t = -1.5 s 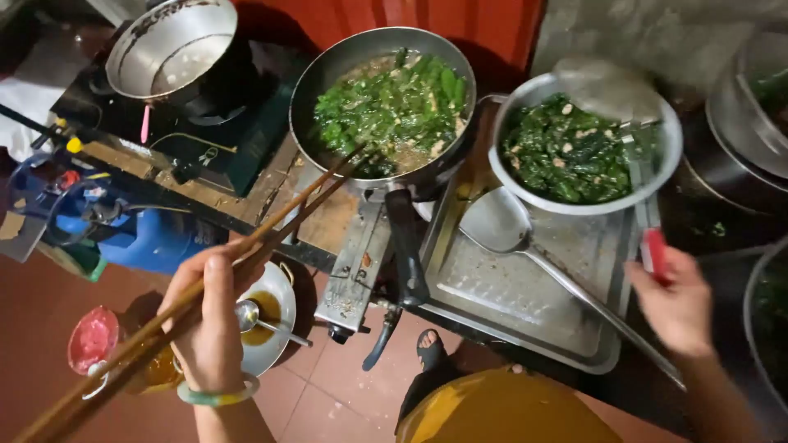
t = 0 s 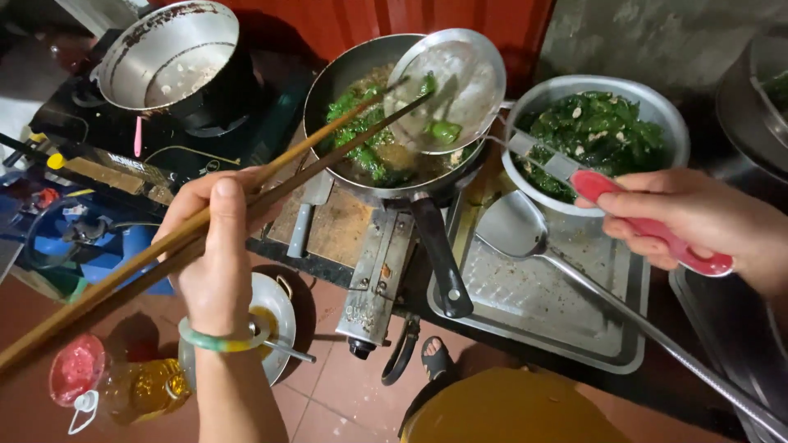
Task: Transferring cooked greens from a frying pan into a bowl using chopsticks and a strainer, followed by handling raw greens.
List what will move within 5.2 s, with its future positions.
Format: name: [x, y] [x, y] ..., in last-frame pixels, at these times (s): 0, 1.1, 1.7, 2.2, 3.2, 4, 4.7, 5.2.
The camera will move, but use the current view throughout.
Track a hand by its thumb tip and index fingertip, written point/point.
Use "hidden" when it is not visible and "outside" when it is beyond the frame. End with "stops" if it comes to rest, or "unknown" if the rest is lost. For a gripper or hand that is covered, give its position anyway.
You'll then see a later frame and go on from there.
long wooden chopsticks: [209, 228] [320, 273] [235, 263] [230, 245] [264, 247] [231, 217] [234, 207] [251, 199]
mesh strainer with red handle: [523, 145] [549, 117] [521, 127] [516, 132] [545, 113] [532, 130] [537, 128] [537, 124]
left hand: [228, 184]/[249, 185] [356, 212]/[361, 208] [273, 203]/[288, 201] [267, 186]/[288, 180] [313, 187]/[319, 183] [268, 163]/[284, 163] [274, 152]/[290, 153] [289, 150]/[302, 152]
right hand: [601, 198]/[582, 217] [616, 177]/[593, 189] [595, 191]/[563, 189] [585, 190]/[560, 188] [609, 177]/[582, 180] [599, 192]/[571, 189] [601, 189]/[575, 197] [600, 186]/[575, 196]

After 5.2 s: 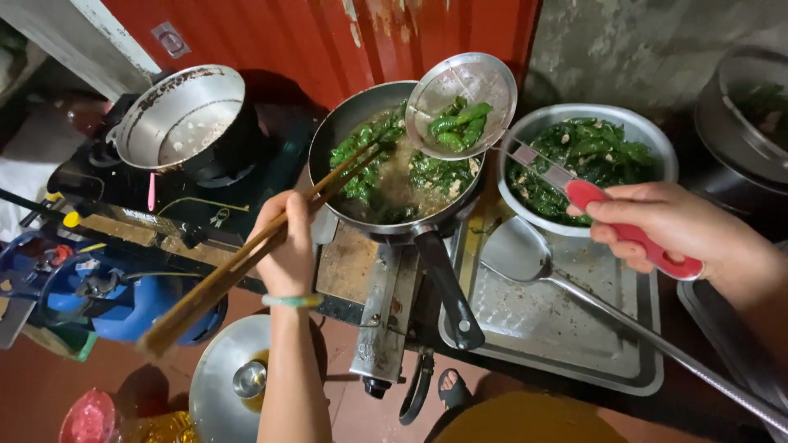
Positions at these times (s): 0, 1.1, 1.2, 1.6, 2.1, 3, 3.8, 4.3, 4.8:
long wooden chopsticks: [261, 246] [214, 250] [231, 245] [191, 261] [171, 292] [246, 265] [228, 292] [234, 267] [232, 275]
mesh strainer with red handle: [524, 155] [511, 165] [510, 167] [501, 176] [507, 172] [511, 143] [536, 147] [513, 169] [519, 162]
left hand: [294, 198]/[307, 198] [269, 201]/[281, 202] [272, 197]/[286, 204] [230, 207]/[252, 208] [233, 226]/[252, 228] [306, 228]/[320, 224] [288, 241]/[298, 242] [281, 216]/[299, 215] [287, 227]/[295, 231]
right hand: [591, 208]/[569, 219] [578, 215]/[556, 221] [576, 217]/[555, 222] [567, 226]/[546, 232] [573, 223]/[551, 232] [586, 193]/[561, 204] [615, 206]/[584, 213] [588, 222]/[568, 227] [595, 212]/[568, 219]

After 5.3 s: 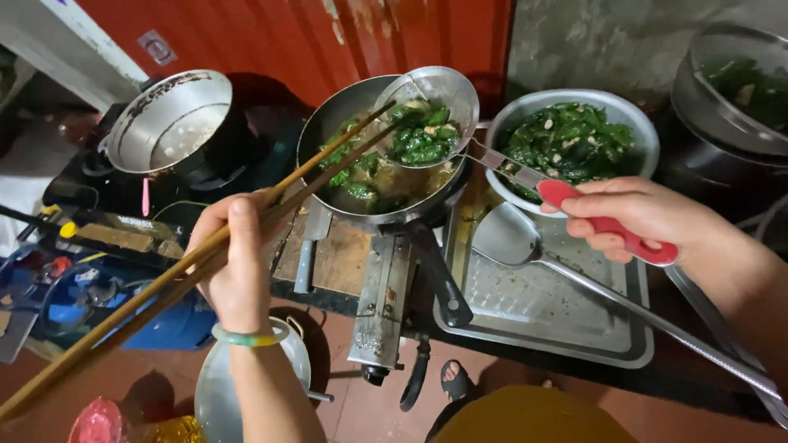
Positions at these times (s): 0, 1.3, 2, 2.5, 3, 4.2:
long wooden chopsticks: [203, 258] [245, 246] [260, 238] [245, 272] [215, 258] [227, 230]
mesh strainer with red handle: [492, 159] [510, 147] [518, 148] [514, 151] [502, 157] [500, 163]
left hand: [244, 202]/[265, 202] [288, 205]/[299, 199] [283, 199]/[293, 201] [275, 223]/[285, 221] [256, 206]/[273, 202] [247, 183]/[264, 182]
right hand: [568, 207]/[545, 216] [583, 198]/[552, 200] [592, 200]/[562, 205] [585, 205]/[559, 209] [576, 207]/[549, 212] [573, 216]/[543, 220]

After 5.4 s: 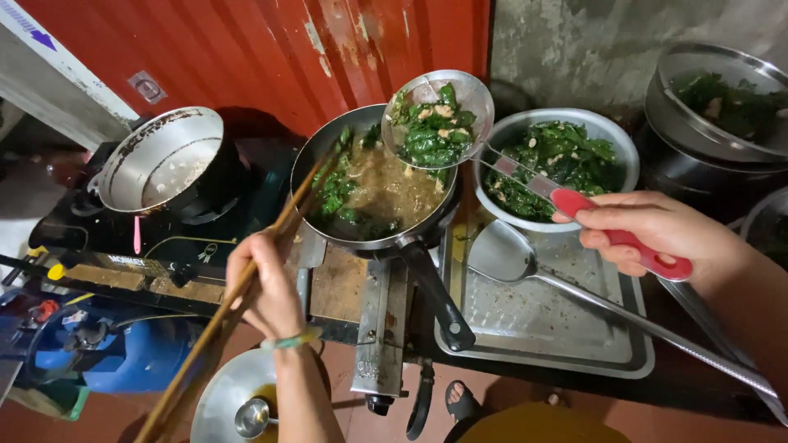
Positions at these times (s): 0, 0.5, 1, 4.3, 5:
long wooden chopsticks: [240, 295] [206, 292] [346, 228] [339, 251] [275, 242]
mesh strainer with red handle: [506, 166] [477, 151] [474, 145] [679, 93] [509, 139]
left hand: [261, 238]/[274, 238] [235, 228]/[247, 226] [352, 189]/[354, 188] [375, 202]/[381, 202] [307, 196]/[318, 198]
right hand: [584, 219]/[555, 219] [553, 198]/[525, 201] [547, 190]/[521, 195] [733, 209]/[756, 242] [584, 225]/[565, 226]

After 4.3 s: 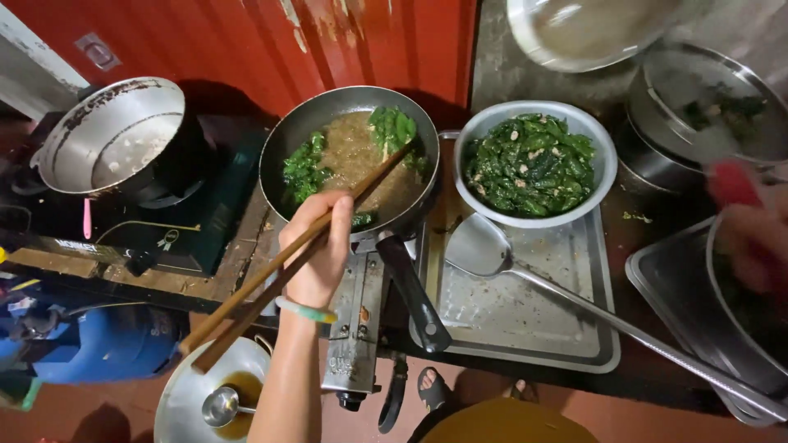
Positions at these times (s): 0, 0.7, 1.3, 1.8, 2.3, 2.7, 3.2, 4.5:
long wooden chopsticks: [302, 252] [230, 240] [199, 255] [222, 251] [186, 321] [158, 327] [174, 324] [166, 279]
mesh strainer with red handle: [659, 98] [487, 137] [454, 131] [463, 135] [478, 145] [468, 154] [471, 161] [448, 174]
left hand: [342, 200]/[349, 200] [267, 190]/[280, 192] [235, 211]/[251, 215] [268, 199]/[282, 200] [228, 256]/[242, 255] [220, 257]/[238, 250] [221, 260]/[235, 256] [190, 230]/[211, 225]
right hand: [701, 220]/[719, 255] [557, 232]/[539, 231] [515, 207]/[488, 202] [519, 212]/[507, 219] [525, 224]/[542, 256] [513, 229]/[522, 256] [517, 235]/[523, 259] [505, 238]/[491, 239]

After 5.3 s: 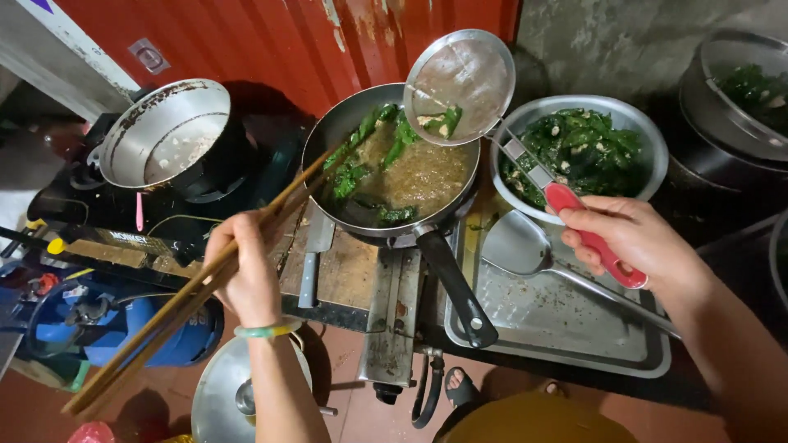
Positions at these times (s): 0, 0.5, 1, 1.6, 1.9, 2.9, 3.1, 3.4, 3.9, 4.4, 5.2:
long wooden chopsticks: [212, 277] [218, 216] [232, 210] [274, 193] [233, 215] [169, 312] [249, 273] [158, 310] [164, 282] [178, 234] [190, 234]
mesh strainer with red handle: [513, 149] [511, 138] [496, 150] [524, 123] [505, 145] [492, 155] [499, 144] [517, 134] stops
left hand: [247, 216]/[262, 218] [248, 168]/[267, 170] [260, 162]/[279, 165] [296, 154]/[307, 158] [259, 163]/[279, 169] [243, 236]/[253, 241] [290, 226]/[304, 233] [233, 238]/[249, 248] [234, 232]/[253, 237] [249, 210]/[264, 214] [238, 207]/[248, 216]
right hand: [562, 216]/[545, 213] [563, 207]/[541, 200] [545, 214]/[535, 218] [579, 187]/[559, 186] [559, 205]/[541, 203] [550, 210]/[530, 205] [560, 200]/[540, 200] [579, 200]/[558, 199] stops

